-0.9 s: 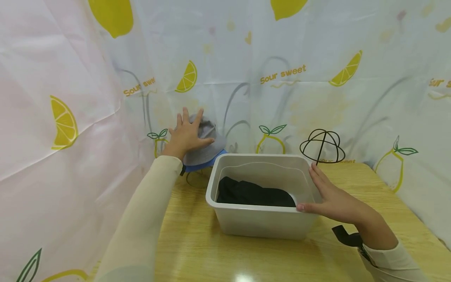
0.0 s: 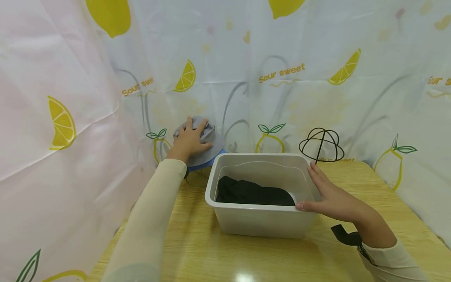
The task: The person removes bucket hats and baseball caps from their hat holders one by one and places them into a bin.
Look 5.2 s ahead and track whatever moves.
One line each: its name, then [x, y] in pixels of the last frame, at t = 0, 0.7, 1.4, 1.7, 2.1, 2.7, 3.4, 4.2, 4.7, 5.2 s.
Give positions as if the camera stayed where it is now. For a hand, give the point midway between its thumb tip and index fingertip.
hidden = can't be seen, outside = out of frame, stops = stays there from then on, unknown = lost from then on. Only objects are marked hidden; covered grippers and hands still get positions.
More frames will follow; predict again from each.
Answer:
gray bucket hat: [201, 141] [201, 141] [202, 140] [201, 138] [203, 135] [203, 125] [210, 122] [220, 116] [228, 119] [234, 123]
left hand: [206, 131] [203, 134] [198, 127] [197, 124] [196, 121] [196, 112] unknown

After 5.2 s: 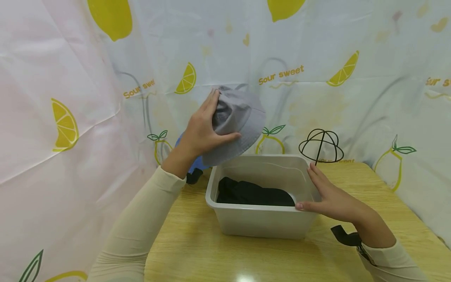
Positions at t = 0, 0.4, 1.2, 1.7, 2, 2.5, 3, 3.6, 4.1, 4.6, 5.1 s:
gray bucket hat: [234, 124] [240, 129] [248, 146] [255, 157] [259, 164] [260, 171] [260, 176] [259, 175] [259, 179] [260, 180] [259, 188]
left hand: [225, 112] [230, 116] [239, 133] [248, 146] [252, 153] [258, 161] [261, 165] [262, 163] [264, 169] [265, 168] [264, 173]

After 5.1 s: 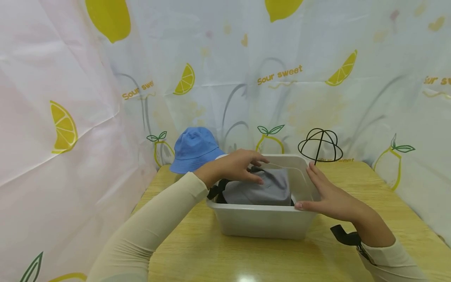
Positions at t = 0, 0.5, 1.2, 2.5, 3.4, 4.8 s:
gray bucket hat: [259, 188] [260, 190] [264, 192] [267, 193] [259, 190] [259, 190]
left hand: [264, 173] [270, 183] [270, 194] [268, 196] [256, 176] [220, 140]

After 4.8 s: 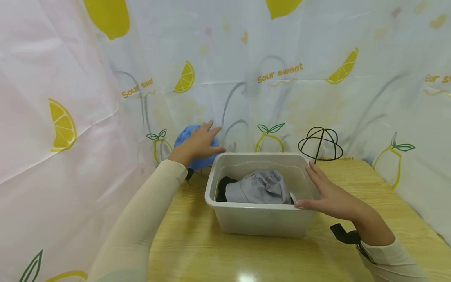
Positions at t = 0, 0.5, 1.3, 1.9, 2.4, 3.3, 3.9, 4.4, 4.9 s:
blue bucket hat: [195, 147] [195, 147] [201, 149] [202, 149] [203, 147] [204, 143] [200, 138] [194, 132] [197, 128]
left hand: [220, 138] [206, 131] [205, 135] [204, 135] [203, 133] [200, 128] [193, 122] [187, 114] [189, 110]

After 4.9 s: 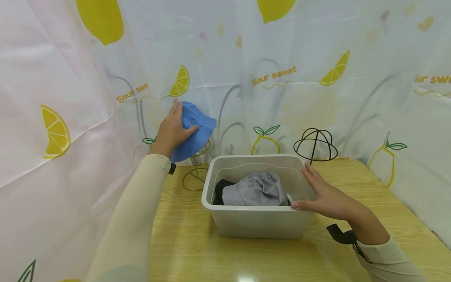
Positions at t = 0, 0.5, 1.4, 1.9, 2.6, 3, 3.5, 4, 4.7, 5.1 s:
blue bucket hat: [192, 131] [201, 123] [211, 119] [224, 121] [237, 129] [242, 136] [249, 144] [254, 156] [260, 171] [261, 176]
left hand: [185, 113] [194, 106] [207, 102] [219, 106] [230, 113] unknown

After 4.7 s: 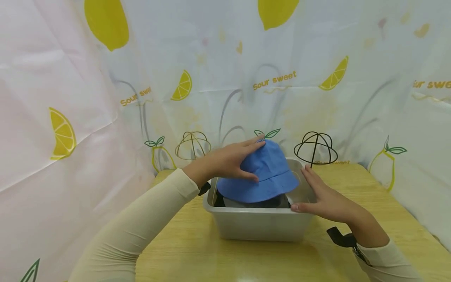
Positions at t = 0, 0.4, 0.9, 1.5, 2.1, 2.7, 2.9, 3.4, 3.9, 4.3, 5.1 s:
blue bucket hat: [261, 172] [262, 178] [262, 179] [263, 178] [264, 183] [264, 187] stops
left hand: [259, 161] [259, 173] [262, 182] [268, 178] [270, 190] [271, 199] stops

